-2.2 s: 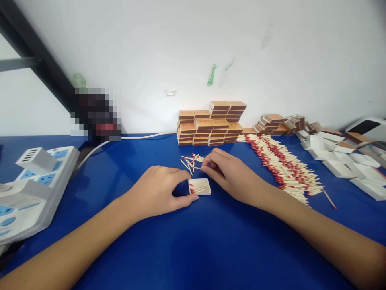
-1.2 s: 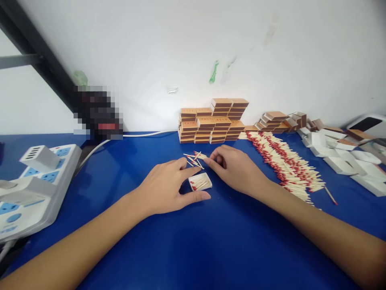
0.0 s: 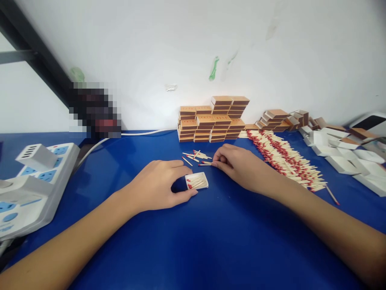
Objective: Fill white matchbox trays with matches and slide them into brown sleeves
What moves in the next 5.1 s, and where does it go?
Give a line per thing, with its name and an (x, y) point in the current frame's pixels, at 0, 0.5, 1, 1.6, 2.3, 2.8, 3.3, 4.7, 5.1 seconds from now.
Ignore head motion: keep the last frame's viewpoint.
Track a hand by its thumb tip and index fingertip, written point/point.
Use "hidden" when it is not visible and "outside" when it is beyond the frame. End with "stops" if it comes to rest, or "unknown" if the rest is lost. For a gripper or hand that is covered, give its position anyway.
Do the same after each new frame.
red-tipped match: (206, 165) (212, 161) (197, 180) hidden hidden hidden hidden hidden hidden
red-tipped match: (187, 161) (187, 161) (187, 161) (186, 166) (196, 166) hidden hidden hidden hidden
red-tipped match: hidden hidden hidden (207, 165) (195, 170) (197, 169) (196, 177) hidden hidden
left hand: (195, 190)/(192, 179) (195, 190)/(191, 180) (196, 191)/(190, 181) (182, 160)/(184, 162) (181, 158)/(181, 160) (195, 197)/(188, 176) (193, 189)/(188, 180) stops
right hand: (215, 161)/(217, 166) (219, 159)/(222, 163) (204, 176)/(207, 181) (215, 162)/(216, 168) (202, 166)/(206, 170) (203, 167)/(205, 170) (201, 169)/(205, 172) (219, 156)/(221, 161) (219, 158)/(223, 164)

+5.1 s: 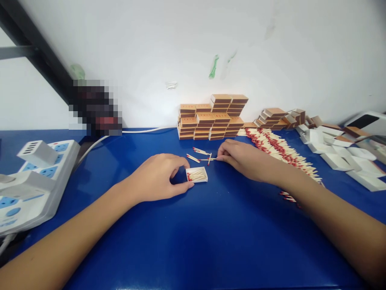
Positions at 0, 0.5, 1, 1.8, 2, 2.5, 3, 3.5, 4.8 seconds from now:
red-tipped match: (213, 159) (223, 140) (206, 158) (205, 159) (205, 159) hidden hidden hidden hidden
red-tipped match: (193, 158) (193, 158) (193, 158) (193, 158) (193, 158) (193, 158) (192, 157) (201, 160) (199, 158)
right hand: (218, 155)/(222, 161) (228, 141)/(229, 145) (213, 153)/(214, 159) (214, 159)/(217, 165) (213, 160)/(214, 163) (209, 162)/(211, 166) (199, 159)/(201, 159) (205, 160)/(208, 163) (203, 161)/(205, 166)

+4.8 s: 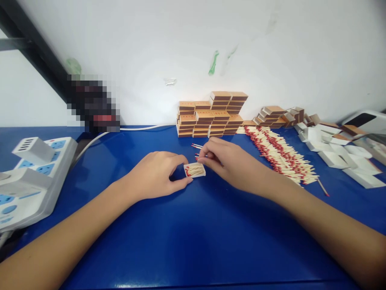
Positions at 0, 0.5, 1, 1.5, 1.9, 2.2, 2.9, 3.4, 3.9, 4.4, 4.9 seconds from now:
red-tipped match: hidden (196, 149) (198, 153) (194, 166) hidden hidden hidden hidden hidden hidden hidden
red-tipped match: hidden hidden (197, 148) (197, 148) (198, 148) (197, 149) (201, 157) stops
red-tipped match: hidden hidden (198, 146) (198, 146) (198, 146) (198, 146) (198, 146) (197, 147) (195, 157) hidden hidden
right hand: (202, 159)/(204, 164) (200, 149)/(202, 152) (202, 153)/(205, 155) (200, 162)/(204, 166) (205, 151)/(207, 154) (203, 150)/(206, 152) (206, 153)/(210, 156) (202, 146)/(205, 148) (202, 153)/(204, 158) (208, 152)/(199, 153) (210, 151)/(202, 159)

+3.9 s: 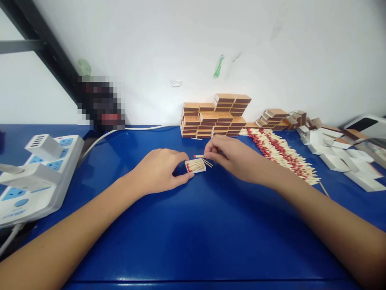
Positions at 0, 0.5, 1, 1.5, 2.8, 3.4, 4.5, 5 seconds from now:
red-tipped match: (205, 158) (205, 158) (205, 157) (211, 153) (199, 166) hidden hidden hidden
red-tipped match: (197, 139) (197, 139) (197, 139) (197, 139) (197, 139) (196, 139) (195, 164) hidden
right hand: (206, 153)/(208, 158) (211, 152)/(203, 153) (213, 151)/(205, 158) (213, 152)/(214, 154) (206, 162)/(205, 164) (199, 139)/(201, 142) (202, 165)/(202, 167) (204, 164)/(204, 168)

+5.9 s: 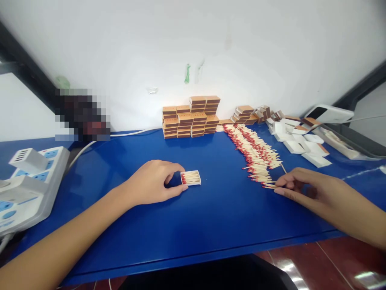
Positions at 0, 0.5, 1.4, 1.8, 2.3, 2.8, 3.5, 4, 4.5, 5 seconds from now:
white matchbox tray: (191, 178) (193, 181) (184, 171) stops
small bunch of matches: (270, 186) (238, 173) (205, 155) (205, 157) (205, 159) (203, 158) (205, 155) (190, 166) hidden hidden
red-tipped match: hidden hidden hidden hidden hidden hidden hidden hidden (246, 160) (233, 161)
left hand: (186, 186)/(186, 176) (188, 189)/(189, 178) (180, 179)/(180, 169) stops
right hand: (275, 189)/(279, 190) (245, 174)/(250, 179) (211, 153)/(214, 156) (213, 157)/(217, 160) (212, 156)/(215, 161) (207, 160)/(212, 164) (206, 155)/(206, 153) (194, 166)/(195, 167) (247, 158)/(268, 159) (239, 163)/(250, 166)

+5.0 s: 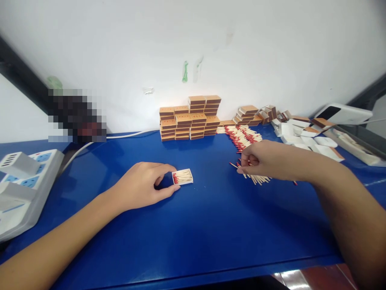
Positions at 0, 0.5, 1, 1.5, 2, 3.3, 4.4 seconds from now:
white matchbox tray: (182, 177) (184, 178) (191, 183) stops
red-tipped match: (235, 166) (217, 157) (192, 181) hidden hidden hidden hidden
left hand: (176, 184)/(178, 174) (177, 186)/(179, 175) (185, 192)/(186, 181) stops
right hand: (241, 168)/(253, 172) (221, 163)/(228, 165) (198, 182)/(202, 185) (199, 178)/(205, 182) (200, 181)/(208, 187) (194, 179)/(196, 182) (223, 173)/(234, 177)

